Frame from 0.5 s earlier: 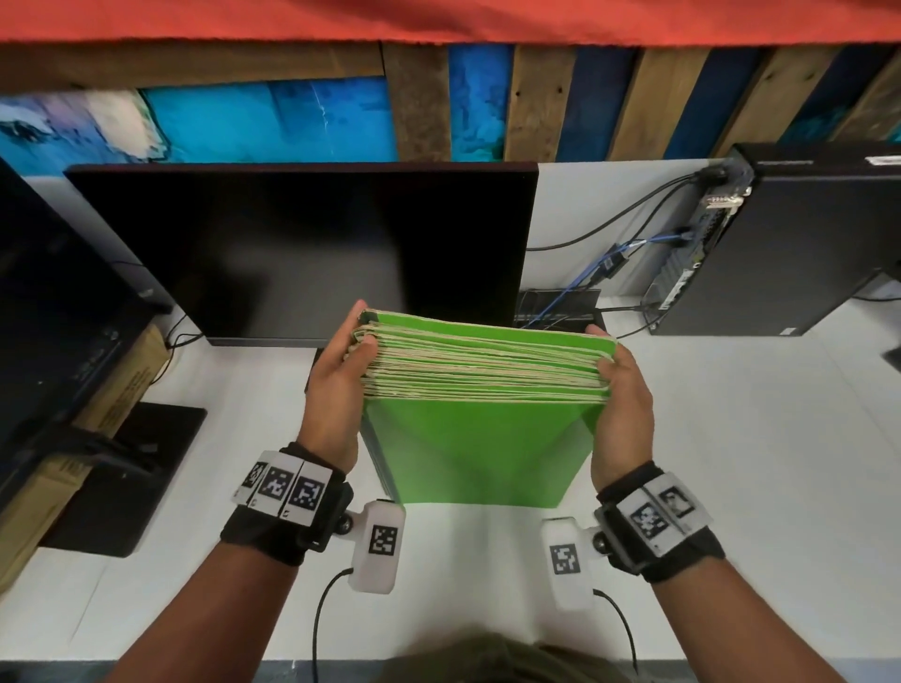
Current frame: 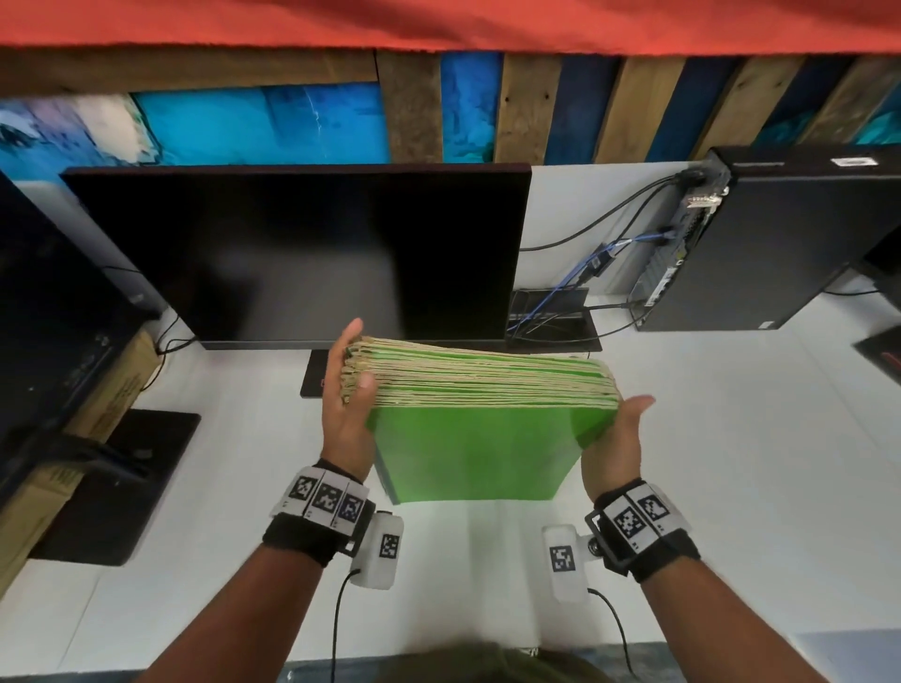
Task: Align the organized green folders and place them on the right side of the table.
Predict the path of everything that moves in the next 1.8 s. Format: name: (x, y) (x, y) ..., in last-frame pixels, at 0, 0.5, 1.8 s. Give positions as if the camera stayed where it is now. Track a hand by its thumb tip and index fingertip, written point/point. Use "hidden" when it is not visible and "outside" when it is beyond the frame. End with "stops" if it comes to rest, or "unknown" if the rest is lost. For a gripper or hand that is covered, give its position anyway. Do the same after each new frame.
stack of green folders: (481, 423) (481, 432) (777, 499)
left hand: (382, 362)/(365, 328) (421, 464)/(391, 415) (762, 445)/(681, 481)
right hand: (635, 373)/(576, 368) (526, 463)/(549, 419) (805, 447)/(822, 459)

